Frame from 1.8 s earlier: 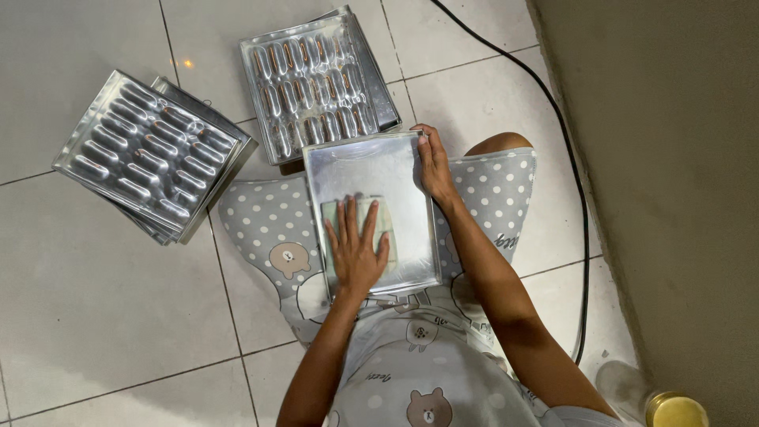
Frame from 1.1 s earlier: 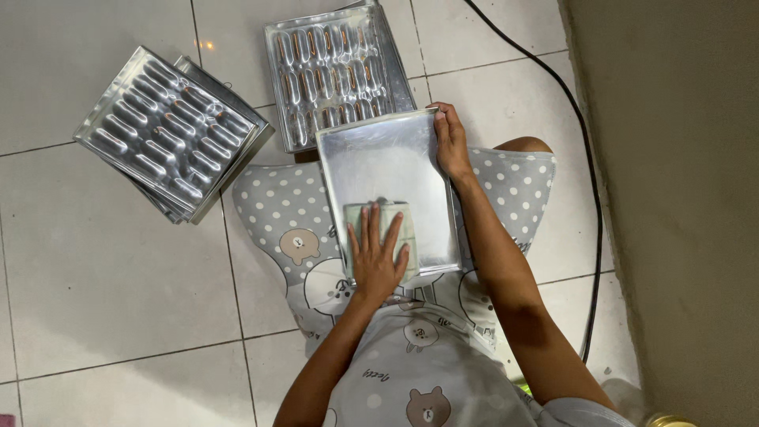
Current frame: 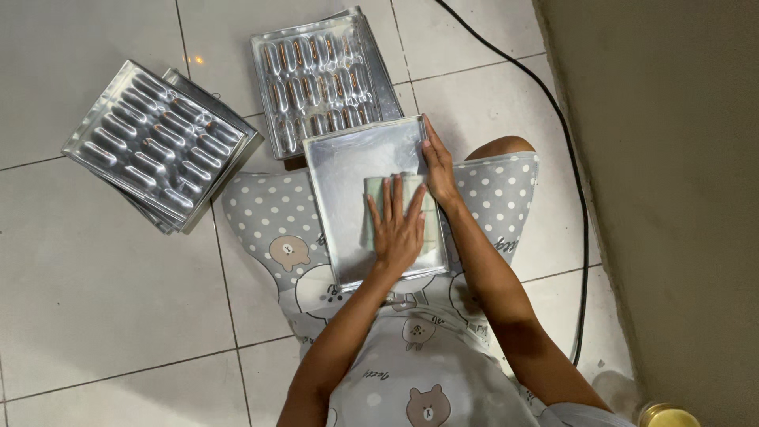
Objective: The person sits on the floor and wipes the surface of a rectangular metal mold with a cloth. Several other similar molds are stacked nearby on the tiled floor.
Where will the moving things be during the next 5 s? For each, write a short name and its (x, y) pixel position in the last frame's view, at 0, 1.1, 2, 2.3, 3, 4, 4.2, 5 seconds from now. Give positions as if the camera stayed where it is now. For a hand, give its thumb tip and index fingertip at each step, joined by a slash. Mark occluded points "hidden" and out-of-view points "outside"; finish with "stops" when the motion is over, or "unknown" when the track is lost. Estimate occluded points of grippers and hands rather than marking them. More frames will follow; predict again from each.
pale green folded cloth: (398, 213) (392, 161) (394, 159) (398, 221) (385, 192) (361, 247) (363, 230) (394, 228)
left hand: (422, 214)/(425, 185) (416, 158)/(414, 127) (418, 156)/(415, 126) (422, 224)/(422, 193) (409, 190)/(403, 160) (383, 247)/(378, 219) (387, 230)/(381, 202) (419, 234)/(420, 205)

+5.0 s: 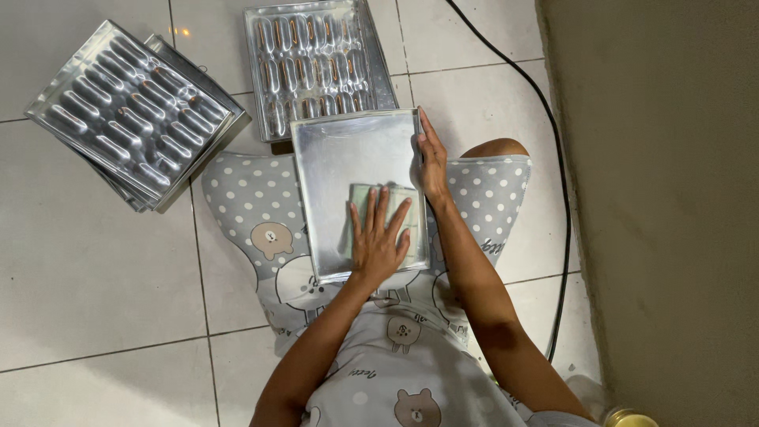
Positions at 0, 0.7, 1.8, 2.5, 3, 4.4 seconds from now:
pale green folded cloth: (383, 222) (379, 235) (374, 183) (360, 232) (340, 203) (383, 171)
left hand: (408, 229)/(411, 199) (405, 245)/(407, 215) (403, 186)/(399, 152) (387, 236)/(386, 206) (364, 203)/(355, 172) (415, 173)/(413, 140)

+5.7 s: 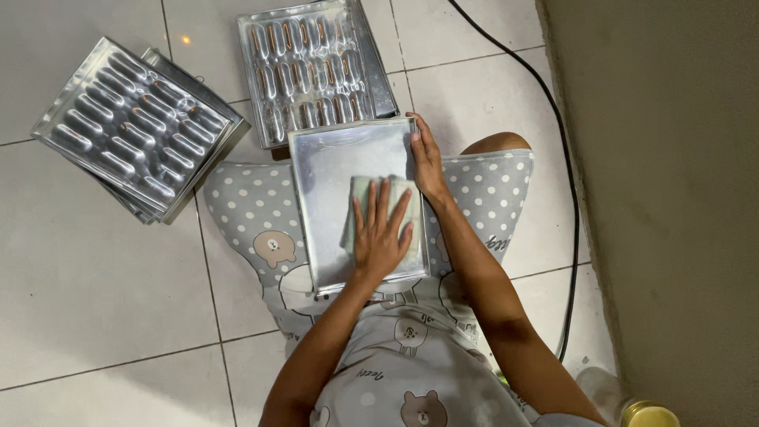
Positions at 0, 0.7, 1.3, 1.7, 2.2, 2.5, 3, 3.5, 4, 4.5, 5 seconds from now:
pale green folded cloth: (382, 216) (361, 191) (355, 177) (343, 229) (334, 180) (340, 203) (359, 200) (388, 224) (382, 164) (390, 240) (379, 177)
left hand: (411, 223)/(411, 190) (389, 192)/(382, 159) (381, 177)/(374, 144) (369, 229)/(361, 198) (359, 177)/(350, 146) (365, 204)/(357, 171) (388, 200)/(383, 168) (417, 228)/(413, 195) (408, 162)/(405, 128) (419, 245)/(417, 214) (407, 178)/(400, 144)

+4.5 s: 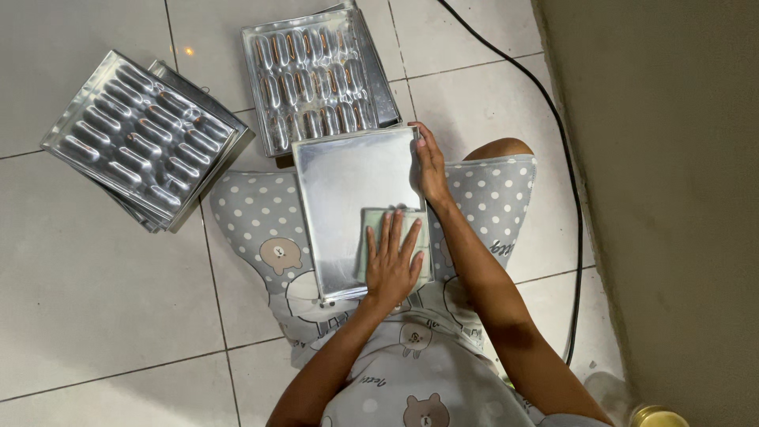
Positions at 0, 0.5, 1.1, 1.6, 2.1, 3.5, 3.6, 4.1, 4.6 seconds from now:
pale green folded cloth: (394, 247) (382, 184) (378, 178) (380, 252) (362, 177) (352, 225) (355, 195) (380, 243) (387, 170)
left hand: (423, 251)/(420, 220) (410, 184)/(403, 151) (405, 178)/(401, 143) (406, 258)/(406, 226) (386, 175)/(378, 141) (378, 223)/(369, 193) (381, 193)/(371, 161) (408, 250)/(406, 218) (414, 169)/(409, 136)

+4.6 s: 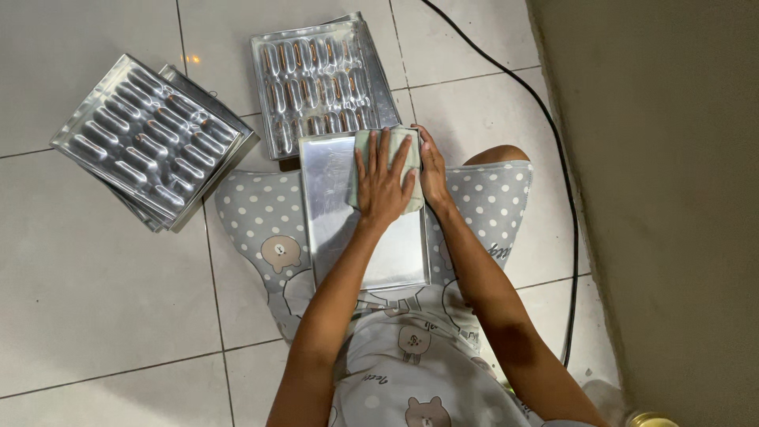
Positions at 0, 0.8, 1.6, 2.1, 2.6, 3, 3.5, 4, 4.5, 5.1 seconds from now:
pale green folded cloth: (388, 170) (387, 182) (385, 216) (380, 226) (367, 179) (338, 187) (350, 255) (387, 180) (393, 243) (384, 198)
left hand: (415, 169)/(410, 137) (413, 184)/(411, 152) (413, 221)/(411, 188) (406, 232)/(404, 198) (392, 179)/(387, 144) (355, 184)/(343, 151) (372, 253)/(362, 222) (414, 183)/(409, 149) (419, 249)/(420, 217) (411, 203)/(410, 169)
right hand: (426, 142)/(413, 125) (422, 142)/(411, 125) (419, 144)/(411, 125) (417, 144)/(410, 126) (416, 144)/(410, 126) (409, 147)/(404, 129) (418, 144)/(409, 127) stops

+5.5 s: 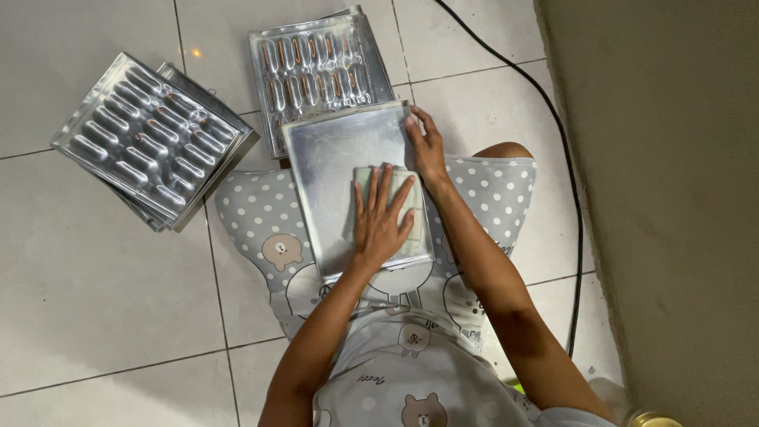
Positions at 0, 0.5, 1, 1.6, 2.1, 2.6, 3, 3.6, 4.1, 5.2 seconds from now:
pale green folded cloth: (387, 209) (391, 186) (385, 190) (375, 226) (365, 152) (356, 229) (335, 166) (356, 223) (377, 176) (387, 216)
left hand: (412, 210)/(414, 177) (414, 182)/(412, 150) (407, 189)/(405, 157) (398, 230)/(396, 200) (386, 148)/(379, 117) (381, 228)/(375, 199) (355, 158)/(341, 128) (381, 221)/(372, 191) (400, 175)/(393, 142) (412, 215)/(410, 184)
right hand: (416, 118)/(417, 102) (416, 135)/(415, 113) (414, 141)/(413, 118) (412, 143)/(411, 121) (412, 144)/(411, 121) (412, 144)/(411, 122) (411, 144)/(410, 122) (411, 143)/(409, 118) (412, 143)/(408, 120) (416, 145)/(408, 125)

